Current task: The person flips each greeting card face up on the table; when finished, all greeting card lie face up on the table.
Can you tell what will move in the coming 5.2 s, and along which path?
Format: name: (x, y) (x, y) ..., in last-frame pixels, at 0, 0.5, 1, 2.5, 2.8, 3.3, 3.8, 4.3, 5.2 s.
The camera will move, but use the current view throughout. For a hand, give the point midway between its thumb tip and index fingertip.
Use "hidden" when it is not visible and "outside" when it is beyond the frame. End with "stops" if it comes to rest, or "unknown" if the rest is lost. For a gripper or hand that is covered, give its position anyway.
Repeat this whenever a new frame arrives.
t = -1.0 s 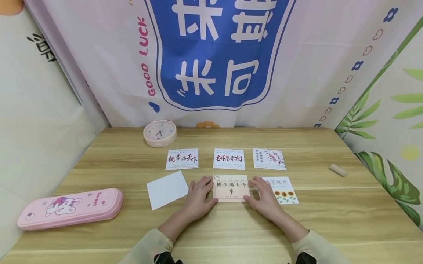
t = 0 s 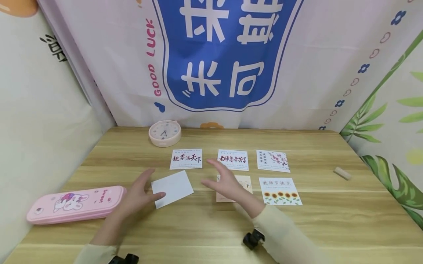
white greeting card with red calligraphy: (172, 188) (171, 188) (172, 188) (172, 187) (172, 185) (173, 182) (172, 183) (172, 182) (172, 176)
left hand: (155, 180) (156, 188) (153, 191) (153, 190) (152, 186) (152, 182) (150, 180) (149, 177) (152, 179)
right hand: (198, 170) (176, 179) (180, 182) (181, 182) (181, 179) (183, 176) (183, 173) stops

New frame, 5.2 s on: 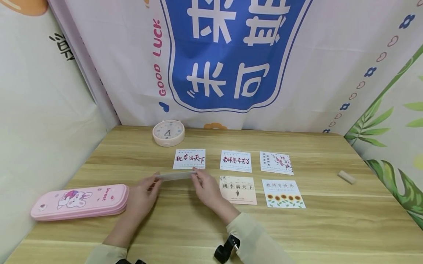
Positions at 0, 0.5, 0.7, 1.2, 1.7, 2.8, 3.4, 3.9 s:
white greeting card with red calligraphy: (176, 176) (180, 179) (180, 180) (180, 180) (181, 179) (182, 187) stops
left hand: (156, 178) (157, 178) (158, 180) (164, 181) (165, 183) (164, 192) stops
right hand: (186, 171) (187, 176) (189, 177) (189, 180) (187, 180) (192, 192) (194, 195) (194, 195)

